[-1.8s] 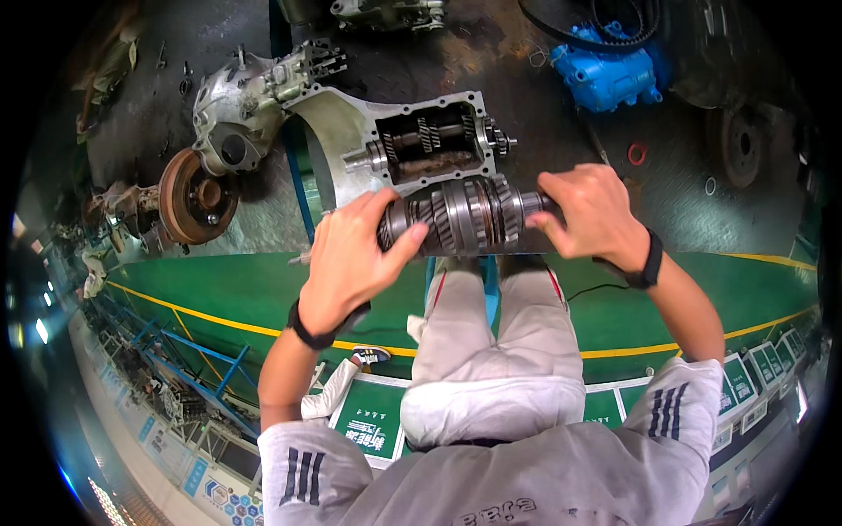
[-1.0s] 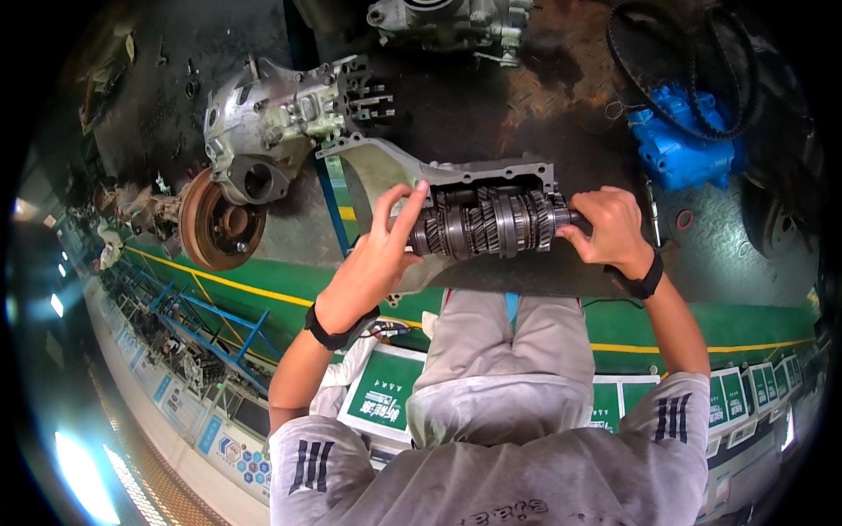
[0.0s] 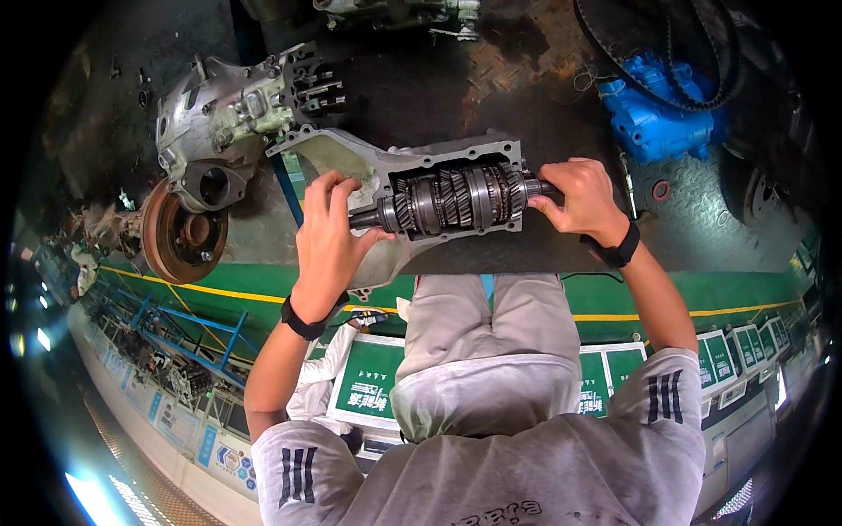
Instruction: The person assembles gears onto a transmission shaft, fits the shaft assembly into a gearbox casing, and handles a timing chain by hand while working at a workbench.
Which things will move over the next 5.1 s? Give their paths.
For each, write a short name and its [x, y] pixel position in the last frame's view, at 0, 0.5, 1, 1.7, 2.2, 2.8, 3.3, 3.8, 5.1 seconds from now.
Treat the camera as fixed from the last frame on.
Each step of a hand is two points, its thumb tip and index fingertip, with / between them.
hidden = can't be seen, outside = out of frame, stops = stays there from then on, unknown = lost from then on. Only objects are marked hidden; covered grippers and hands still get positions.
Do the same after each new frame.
left hand: [385, 233]/[353, 185] [381, 235]/[348, 201] [381, 230]/[354, 200] [378, 228]/[354, 191] [385, 229]/[356, 192] [377, 233]/[358, 191] [395, 236]/[363, 182] [429, 245]/[425, 183] [425, 231]/[422, 172]
right hand: [530, 205]/[550, 187] [556, 191]/[562, 181] [554, 204]/[559, 191] [557, 199]/[570, 192] [557, 186]/[565, 179] [540, 196]/[553, 181] [508, 218]/[519, 188] [512, 232]/[523, 173] [500, 228]/[479, 173]

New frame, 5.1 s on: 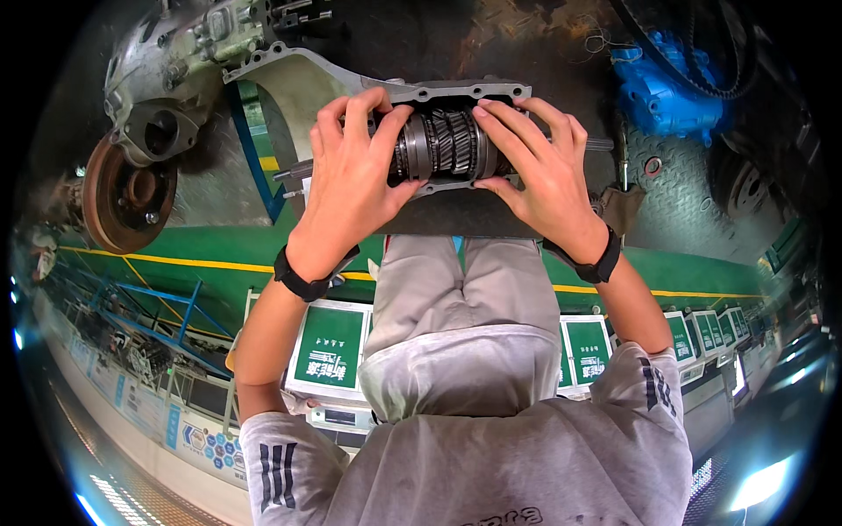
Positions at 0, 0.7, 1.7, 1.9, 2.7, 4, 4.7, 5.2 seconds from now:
left hand: [405, 183]/[410, 112] [407, 180]/[415, 109] [318, 146]/[313, 158] [324, 143]/[315, 161] [321, 140]/[304, 174] [308, 139]/[294, 178] [313, 132]/[301, 164] [328, 108]/[320, 107]
right hand: [492, 184]/[480, 117] [489, 181]/[475, 116] [557, 161]/[554, 138] [574, 151]/[573, 135] [561, 155]/[576, 148] [556, 156]/[562, 148] [558, 182]/[568, 175] [545, 165]/[551, 155]

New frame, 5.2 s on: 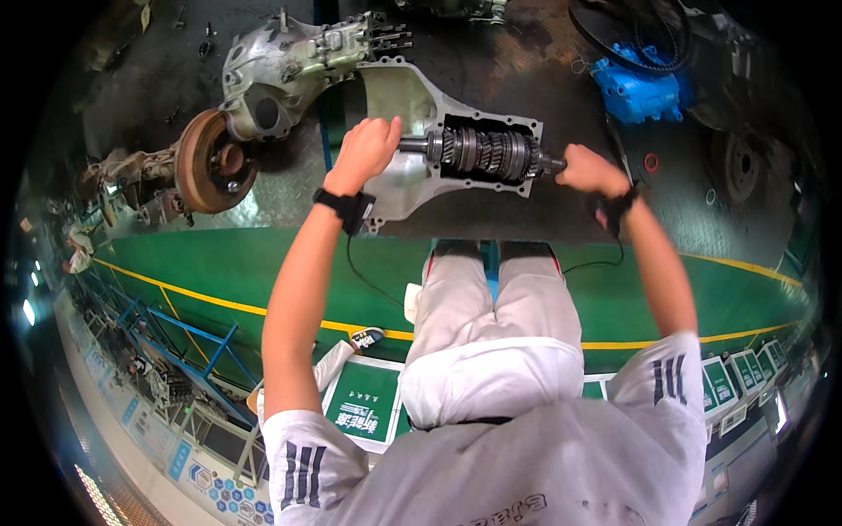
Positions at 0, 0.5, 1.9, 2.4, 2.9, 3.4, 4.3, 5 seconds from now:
brown rag: hidden hidden [613, 196] [613, 196] [613, 196] [608, 206] [641, 479] [556, 498]
left hand: [395, 129]/[387, 130] [389, 125]/[377, 134] [405, 127]/[414, 100] [332, 148]/[316, 148] [471, 227]/[475, 218] [617, 195]/[627, 167] [638, 490]/[631, 484] [588, 525]/[579, 516]
right hand: [563, 177]/[568, 172] [551, 159]/[556, 154] [540, 368]/[540, 367] [516, 351]/[511, 348] [536, 379]/[536, 379] [480, 439]/[478, 439] [631, 489]/[637, 474] [547, 506]/[558, 498]

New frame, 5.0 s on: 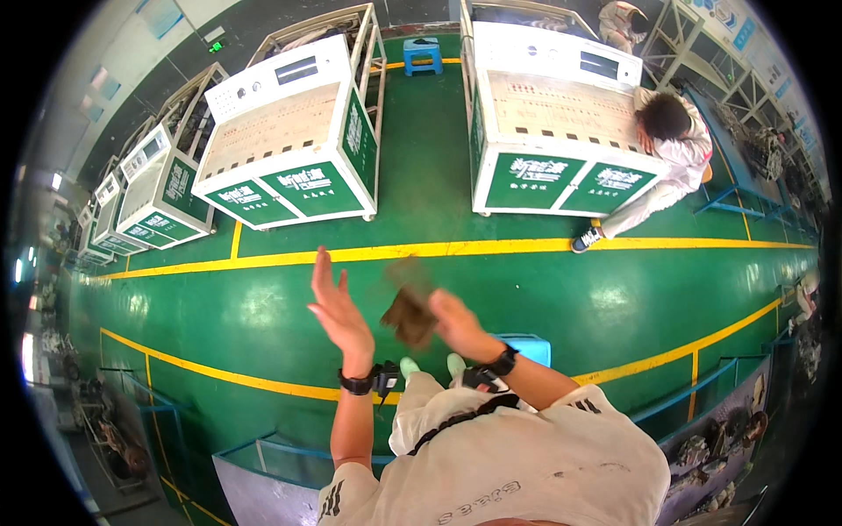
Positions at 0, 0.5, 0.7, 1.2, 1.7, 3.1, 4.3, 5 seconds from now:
brown rag: [410, 305] [346, 161] [335, 129] [437, 18] outside [460, 16] [441, 23] [425, 72]
metal timing chain: hidden hidden hidden hidden outside [423, 43] outside outside
left hand: [306, 306]/[318, 255] [330, 136]/[333, 122] [309, 104]/[331, 92] [358, 15]/[388, 15] outside [417, 48]/[419, 54] outside outside
right hand: [427, 299]/[404, 299] [360, 130]/[336, 146] [331, 108]/[331, 97] [413, 15]/outside outside [456, 5]/[457, 7] outside [432, 21]/[434, 27]

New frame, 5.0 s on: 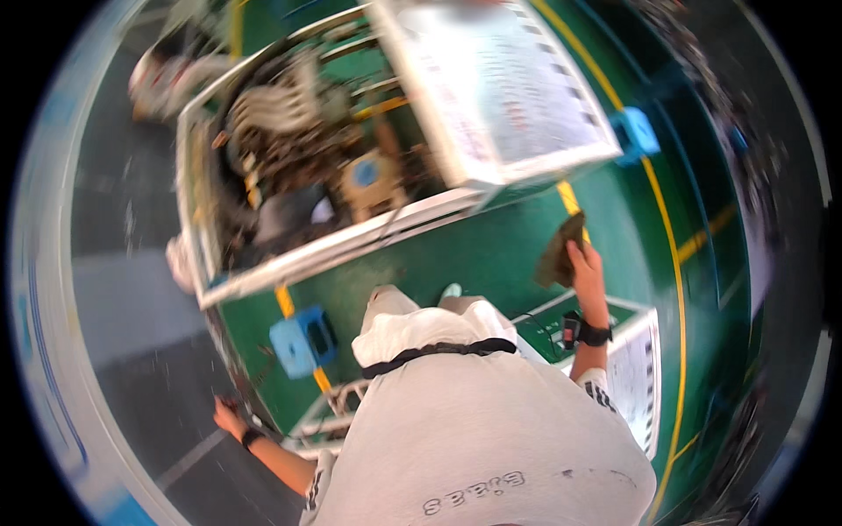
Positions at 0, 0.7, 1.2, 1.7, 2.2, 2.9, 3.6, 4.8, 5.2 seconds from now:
brown rag: [560, 252] [647, 255] [687, 246] [704, 219] [765, 198] [756, 195] stops
metal timing chain: [253, 410] hidden hidden hidden [706, 128] [778, 176] [773, 132] [717, 116] [715, 124]
left hand: [214, 395]/[224, 400] [468, 212]/[465, 227] [566, 219]/[565, 233] [637, 178]/[637, 186] [709, 117]/[703, 117] [788, 152]/[786, 153] [783, 100]/[782, 103] [705, 80]/[703, 79] [700, 87]/[699, 86]
right hand: [571, 244]/[562, 241] [689, 240]/[682, 234] [721, 235]/[717, 231] [732, 211]/[729, 214] [781, 210]/[779, 205] [774, 226]/[774, 210] [770, 163]/[767, 170] [731, 147]/[733, 154] [732, 159]/[734, 163]

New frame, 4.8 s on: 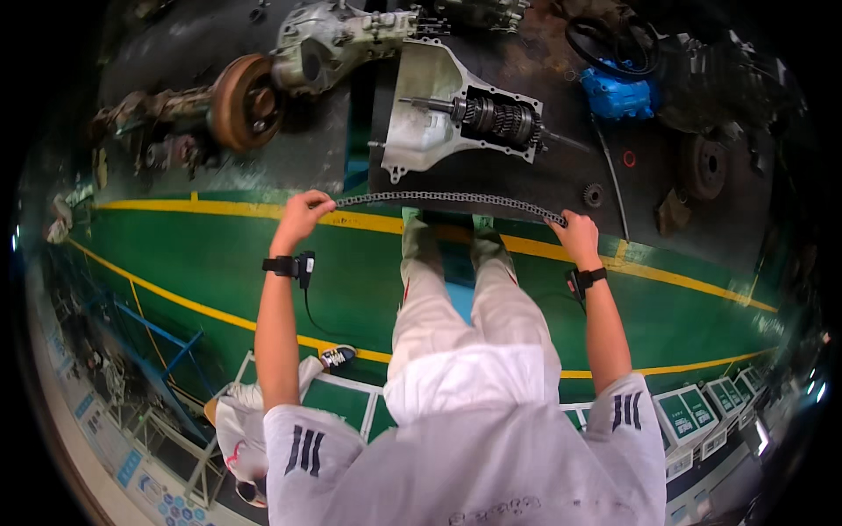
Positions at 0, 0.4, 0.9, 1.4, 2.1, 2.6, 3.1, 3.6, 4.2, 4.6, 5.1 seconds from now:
metal timing chain: [450, 197] [468, 197] [473, 203] [477, 193] [488, 141] stops
blue plastic stool: [458, 300] [458, 300] [458, 300] [458, 300] hidden hidden hidden [460, 256] [447, 250] [449, 258] [450, 245]
left hand: [332, 203]/[329, 205] [355, 191]/[353, 185] [338, 202]/[334, 195] [328, 188]/[328, 175] [314, 242]/[319, 228] [403, 316]/[406, 307] [410, 331]/[414, 326] [383, 339]/[385, 336] [395, 316]/[397, 312] [394, 290]/[396, 289] [395, 266]/[397, 264]
right hand: [547, 220]/[563, 221] [571, 216]/[582, 212] [584, 216]/[585, 205] [603, 219]/[602, 204] [575, 274]/[572, 257] [509, 300]/[503, 302] [516, 313]/[514, 314] [510, 335]/[508, 336] [505, 315]/[504, 312] [498, 289]/[496, 289] [514, 266]/[514, 263]

